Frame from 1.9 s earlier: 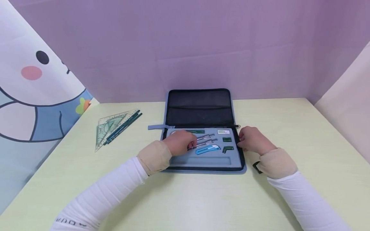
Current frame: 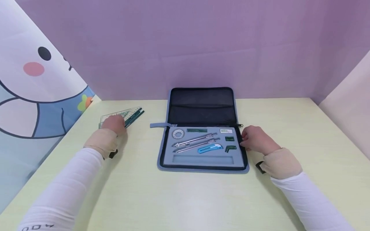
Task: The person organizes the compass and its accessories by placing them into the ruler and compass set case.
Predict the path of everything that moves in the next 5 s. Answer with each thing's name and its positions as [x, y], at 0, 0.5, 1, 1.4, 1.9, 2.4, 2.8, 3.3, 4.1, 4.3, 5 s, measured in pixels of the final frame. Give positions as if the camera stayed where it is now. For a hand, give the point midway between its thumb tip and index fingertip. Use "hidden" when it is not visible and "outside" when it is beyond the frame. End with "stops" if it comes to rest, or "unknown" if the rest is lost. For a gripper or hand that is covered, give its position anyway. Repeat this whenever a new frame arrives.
green pencil: [131, 122] [131, 124] [141, 122] [154, 123] [173, 129] [190, 141] [203, 154] [206, 161] stops
left hand: [122, 128] [124, 128] [133, 127] [144, 128] [160, 133] [176, 145] [186, 155] [192, 159] stops

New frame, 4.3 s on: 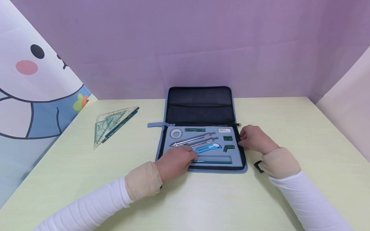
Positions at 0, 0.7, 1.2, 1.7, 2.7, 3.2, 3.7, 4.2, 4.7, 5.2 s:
green pencil: [120, 126] [120, 126] [120, 126] [120, 126] [120, 126] [125, 122] [127, 123] [138, 123] [158, 126] [178, 134]
left hand: [192, 161] [191, 161] [188, 160] [165, 141] [117, 127] [115, 127] [119, 127] [130, 127] [146, 130] [163, 136]

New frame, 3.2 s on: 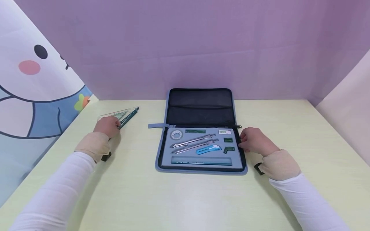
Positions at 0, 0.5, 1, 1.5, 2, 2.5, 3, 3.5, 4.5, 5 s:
green pencil: [127, 121] [128, 123] [140, 122] [159, 126] [179, 134] [192, 148] [203, 159] [206, 161] stops
left hand: [116, 127] [119, 127] [131, 127] [147, 130] [164, 137] [178, 148] [189, 157] [193, 160] stops

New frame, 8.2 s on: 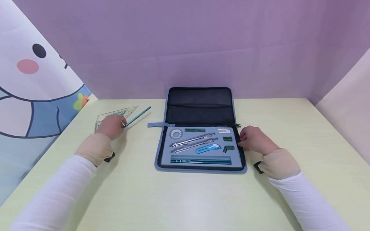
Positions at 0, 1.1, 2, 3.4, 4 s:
green pencil: [134, 119] [187, 141] [205, 156] [204, 158] [201, 157]
left hand: [123, 126] [167, 143] [186, 156] [188, 157] [174, 150]

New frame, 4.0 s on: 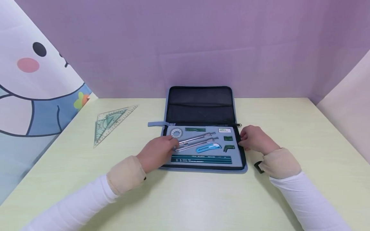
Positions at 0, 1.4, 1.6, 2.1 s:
small clear green set square: [104, 127] [104, 127] [104, 127] [111, 121]
left hand: [175, 150] [112, 121] [109, 119] [111, 116]

